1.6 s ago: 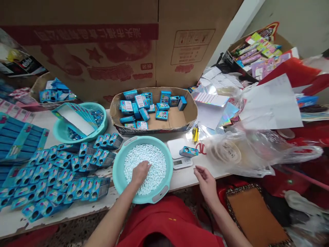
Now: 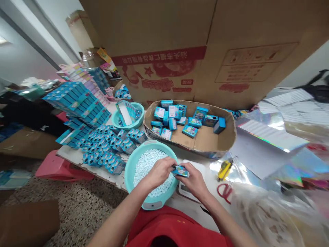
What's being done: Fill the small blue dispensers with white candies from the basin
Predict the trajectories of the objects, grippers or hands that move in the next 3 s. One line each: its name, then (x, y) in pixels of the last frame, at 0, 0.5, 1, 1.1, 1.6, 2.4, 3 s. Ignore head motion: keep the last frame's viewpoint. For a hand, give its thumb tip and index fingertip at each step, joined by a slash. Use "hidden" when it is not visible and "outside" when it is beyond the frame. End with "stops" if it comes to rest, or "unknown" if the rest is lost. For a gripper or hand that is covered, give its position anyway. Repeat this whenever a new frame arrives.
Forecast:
small blue candy dispenser: (180, 172) (201, 177) (201, 177) (201, 177) (201, 177) (179, 166) (175, 167)
left hand: (175, 168)/(180, 169) (158, 191)/(154, 175) (156, 183)/(155, 174) (156, 182)/(155, 173) (155, 182)/(155, 175) (161, 158)/(164, 161) (165, 164)/(164, 162)

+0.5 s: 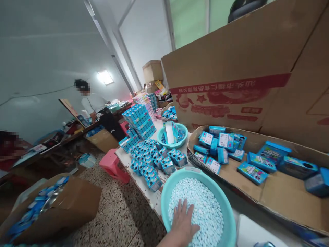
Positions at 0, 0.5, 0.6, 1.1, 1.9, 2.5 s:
small blue candy dispenser: (265, 245) (265, 245) (265, 245) (265, 245) (230, 213) (222, 212)
left hand: (197, 234)/(191, 208) (193, 221)/(192, 207) (194, 219)/(193, 206) (193, 219)/(193, 209) (208, 192)/(210, 197) (214, 202)/(212, 199)

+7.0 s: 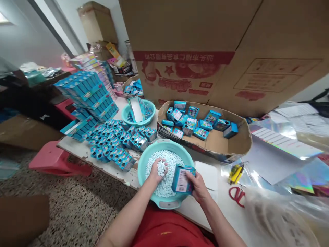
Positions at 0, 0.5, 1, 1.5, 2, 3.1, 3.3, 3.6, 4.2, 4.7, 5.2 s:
small blue candy dispenser: (184, 179) (175, 170) (177, 169) (179, 169) (178, 166) (187, 165) (188, 165) (195, 159) (175, 167) stops
handful of white candies: (162, 168) (164, 163) (168, 163) (171, 165) (170, 161) hidden hidden hidden (162, 165) (164, 160) (166, 163)
left hand: (161, 157)/(163, 160) (161, 150)/(162, 154) (165, 149)/(165, 155) (167, 149)/(169, 157) (166, 147)/(168, 153) (163, 147)/(167, 155) (169, 159)/(167, 158) (182, 165)/(178, 161) (163, 155)/(163, 159) (161, 150)/(162, 153) (161, 150)/(164, 155)
right hand: (187, 170)/(183, 168) (172, 172)/(172, 166) (174, 171)/(175, 165) (175, 171)/(176, 164) (175, 169)/(175, 162) unknown

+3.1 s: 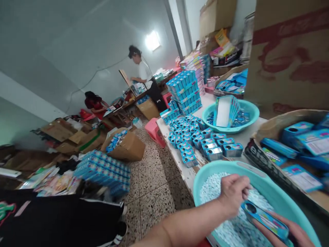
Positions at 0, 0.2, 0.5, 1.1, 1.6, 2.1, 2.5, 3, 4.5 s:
small blue candy dispenser: (300, 244) outside outside (263, 218) (259, 215) (258, 218) (260, 216) (256, 216) outside
handful of white candies: hidden hidden hidden (236, 195) (245, 193) (245, 199) (249, 199) (253, 202) (247, 198)
left hand: (251, 178)/(252, 191) (254, 197)/(251, 192) (283, 228)/(275, 215) (246, 185)/(242, 189) (244, 177)/(245, 182) (246, 178)/(246, 186) (250, 179)/(249, 188) (251, 183)/(255, 201) (250, 185)/(250, 194)

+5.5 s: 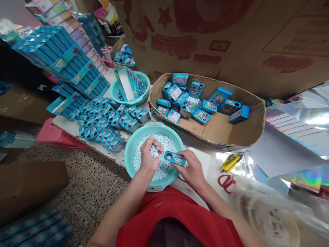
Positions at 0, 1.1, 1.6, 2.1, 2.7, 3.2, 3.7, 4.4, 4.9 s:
small blue candy dispenser: (175, 159) (205, 160) (205, 160) (206, 161) (176, 158) (185, 159) (204, 162) stops
left hand: (154, 136)/(155, 145) (154, 158)/(154, 154) (155, 161)/(156, 158) (157, 160)/(158, 158) (164, 143)/(169, 146) (171, 147)/(173, 151) (161, 150)/(162, 148) (159, 153)/(159, 152) (160, 156)/(159, 156)
right hand: (172, 162)/(176, 155) (204, 162)/(209, 157) (229, 159)/(227, 155) (206, 163)/(213, 158) (176, 160)/(177, 155) (183, 163)/(186, 156) (204, 166)/(210, 160) (227, 163)/(224, 161) (208, 165)/(214, 158)

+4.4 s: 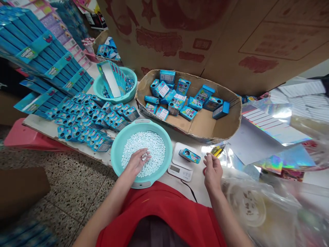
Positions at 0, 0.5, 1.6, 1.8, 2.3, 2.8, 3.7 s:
small blue candy dispenser: (190, 156) (189, 156) (173, 147) (151, 146) (109, 135) (109, 140) (107, 133)
left hand: (147, 150)/(147, 149) (148, 154)/(147, 153) (153, 155)/(154, 139) (146, 150)/(148, 139) (109, 139)/(106, 134) (110, 145)/(86, 147) (109, 136)/(95, 134)
right hand: (209, 155)/(207, 154) (193, 158)/(198, 151) (166, 151)/(170, 144) (154, 148)/(160, 135) (165, 130)/(171, 126) (142, 137)/(147, 129) (119, 129)/(119, 108)

